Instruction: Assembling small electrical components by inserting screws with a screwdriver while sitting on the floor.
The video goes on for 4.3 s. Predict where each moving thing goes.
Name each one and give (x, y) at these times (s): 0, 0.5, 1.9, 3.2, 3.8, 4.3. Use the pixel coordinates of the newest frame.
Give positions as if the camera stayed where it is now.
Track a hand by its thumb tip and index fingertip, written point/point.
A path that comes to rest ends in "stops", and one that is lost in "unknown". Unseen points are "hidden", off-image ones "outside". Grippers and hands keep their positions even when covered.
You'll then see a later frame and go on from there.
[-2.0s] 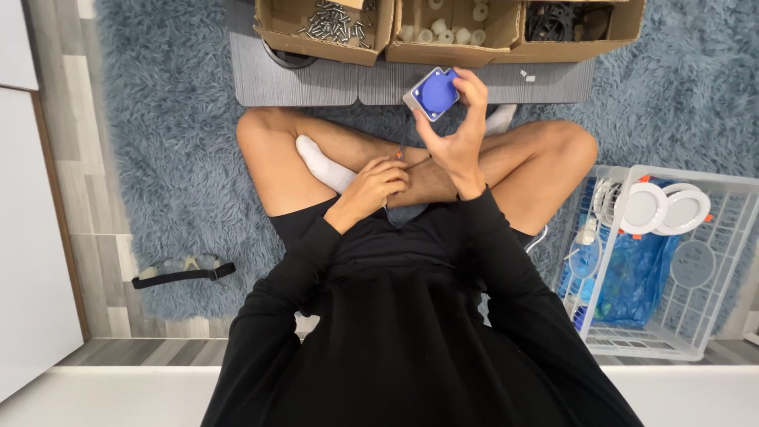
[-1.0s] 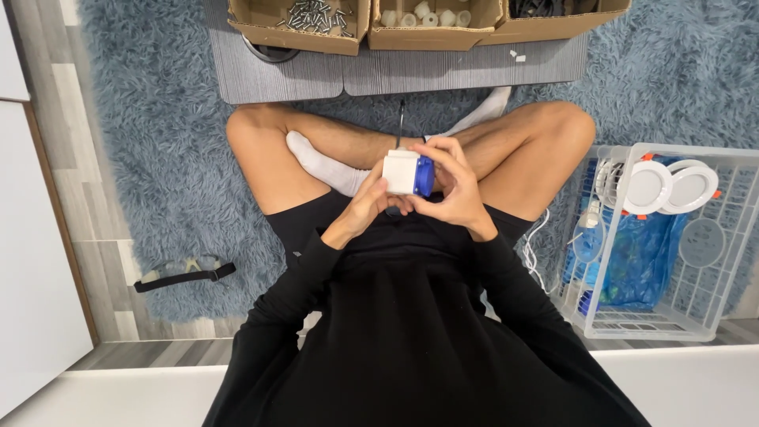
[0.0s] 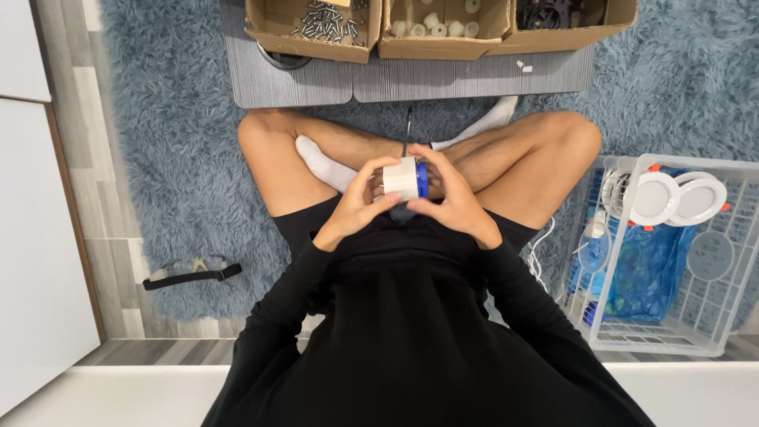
assembled white socket box with blue lid: (404, 179) (411, 177) (410, 180) (426, 184) (691, 238) (666, 333)
left hand: (402, 198)/(401, 162) (411, 198)/(400, 150) (406, 192)/(404, 151) (427, 206)/(423, 163) (438, 226)/(448, 197) (449, 231)/(458, 209)
right hand: (406, 203)/(412, 151) (409, 196)/(420, 150) (408, 206)/(414, 171) (435, 195)/(429, 157) (667, 252)/(711, 232) (654, 335)/(677, 323)

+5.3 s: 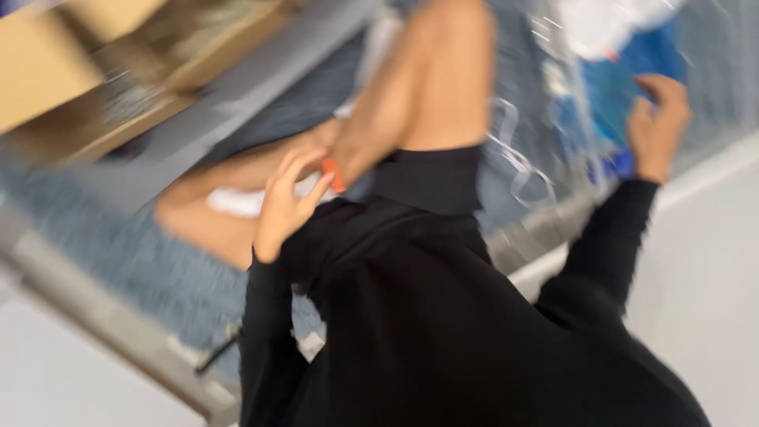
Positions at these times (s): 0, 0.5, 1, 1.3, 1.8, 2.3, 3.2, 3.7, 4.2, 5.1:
assembled white socket box with blue lid: (620, 161) (596, 171) stops
blue socket insert with black back: hidden hidden hidden hidden hidden (245, 120) (239, 101) (244, 100) (243, 102) (249, 105)
left hand: (330, 178)/(321, 152) (45, 113)/outside (31, 87)/outside (28, 84)/outside (18, 89)/outside (254, 139)/(237, 139) (269, 122)/(264, 111) (274, 128)/(271, 107) (273, 126)/(271, 107) (274, 130)/(274, 114)
right hand: (638, 108)/(635, 84) (434, 53)/(435, 35) (407, 58)/(408, 44) (408, 55)/(407, 41) (410, 57)/(410, 43) (414, 60)/(413, 48) outside outside outside unknown

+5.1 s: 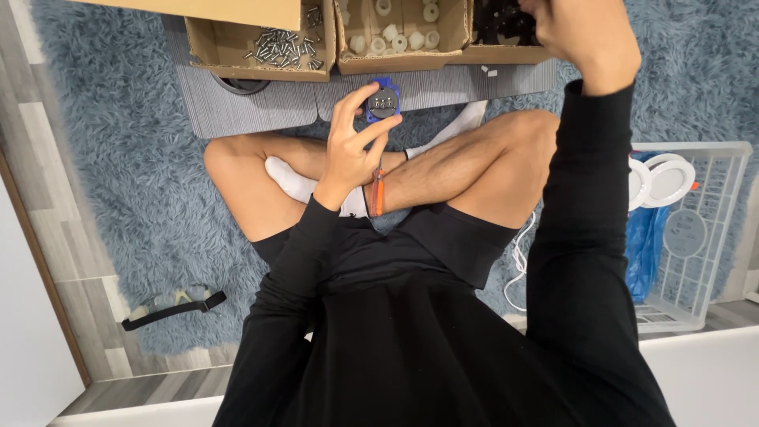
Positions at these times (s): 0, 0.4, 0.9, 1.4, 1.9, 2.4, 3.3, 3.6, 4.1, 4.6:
black rubber gasket: hidden hidden (553, 8) (406, 138) (394, 127) (390, 116) (385, 99) stops
left hand: (385, 132)/(400, 120) (384, 133)/(399, 120) (385, 133)/(398, 122) (395, 153)/(396, 147) (373, 138)/(382, 142) (373, 118)/(379, 117) (370, 114)/(378, 113) (371, 116)/(378, 114) (372, 122)/(375, 122) (371, 122)/(374, 122)

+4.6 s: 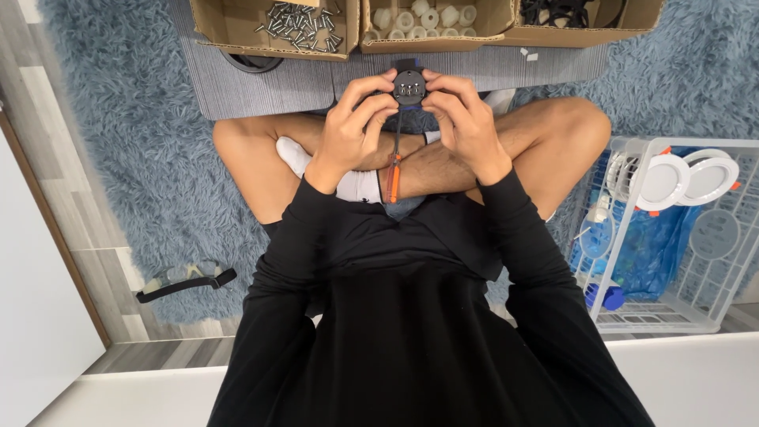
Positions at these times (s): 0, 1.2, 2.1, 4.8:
blue socket insert with black back: (409, 85) (405, 86) (404, 102) (387, 149)
black rubber gasket: (409, 85) (405, 86) (404, 99) (384, 145)
left hand: (391, 106)/(395, 107) (410, 110)/(390, 73) (411, 114)/(391, 86) (379, 156)/(375, 112)
right hand: (428, 102)/(426, 102) (427, 105)/(422, 105) (427, 87)/(421, 76) unknown

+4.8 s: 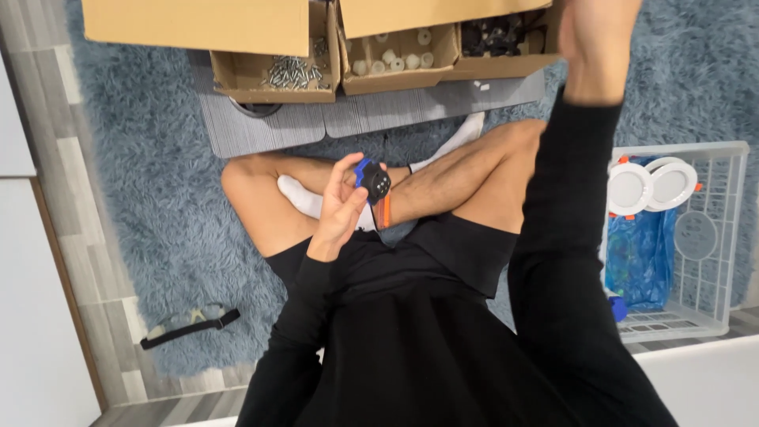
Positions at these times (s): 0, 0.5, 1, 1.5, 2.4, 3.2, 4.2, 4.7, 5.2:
blue socket insert with black back: (371, 179) (366, 190) (393, 211) (395, 213) (369, 222) (339, 216) (342, 223) (351, 224) (367, 228)
white square socket housing: hidden (414, 180) (413, 200) (412, 199) (363, 198) (348, 200) (350, 203) (355, 203) (364, 205)
small white cable gland: hidden hidden hidden hidden hidden hidden (403, 202) (383, 205) (394, 204)
left hand: (365, 187)/(358, 151) (383, 213)/(360, 175) (405, 222)/(395, 195) (407, 228)/(398, 196) (385, 237)/(365, 191) (344, 222)/(338, 186) (346, 212)/(342, 200) (360, 223)/(348, 185) (391, 231)/(362, 189)

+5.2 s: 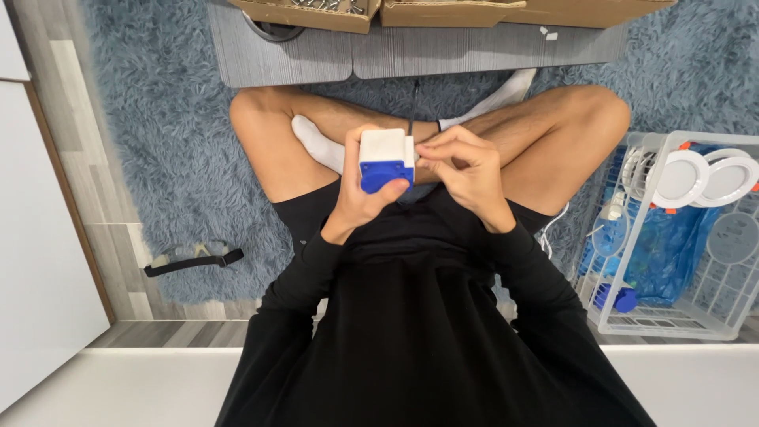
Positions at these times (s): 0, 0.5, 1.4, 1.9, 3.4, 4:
orange-handled screwdriver: (412, 125) (412, 125) (407, 170) (528, 144) outside (513, 107)
blue socket insert with black back: (385, 176) (417, 193) (423, 98) (425, 56) (420, 48) (420, 48)
white square socket housing: (385, 148) (413, 169) (421, 101) (420, 61) (413, 55) (413, 55)
small white cable gland: (419, 152) (430, 135) (453, 99) hidden hidden hidden
small metal screw: hidden hidden hidden hidden outside (377, 71)
left hand: (412, 182)/(385, 128) (438, 199)/(414, 143) (443, 130)/(428, 74) (441, 90)/(413, 24) (396, 74)/(371, 34) (379, 88)/(368, 60)
right hand: (416, 158)/(418, 152) (435, 141)/(424, 158) (406, 161)/(396, 153) (529, 141)/(564, 121) (545, 27)/(584, 12) (609, 91)/(643, 77)

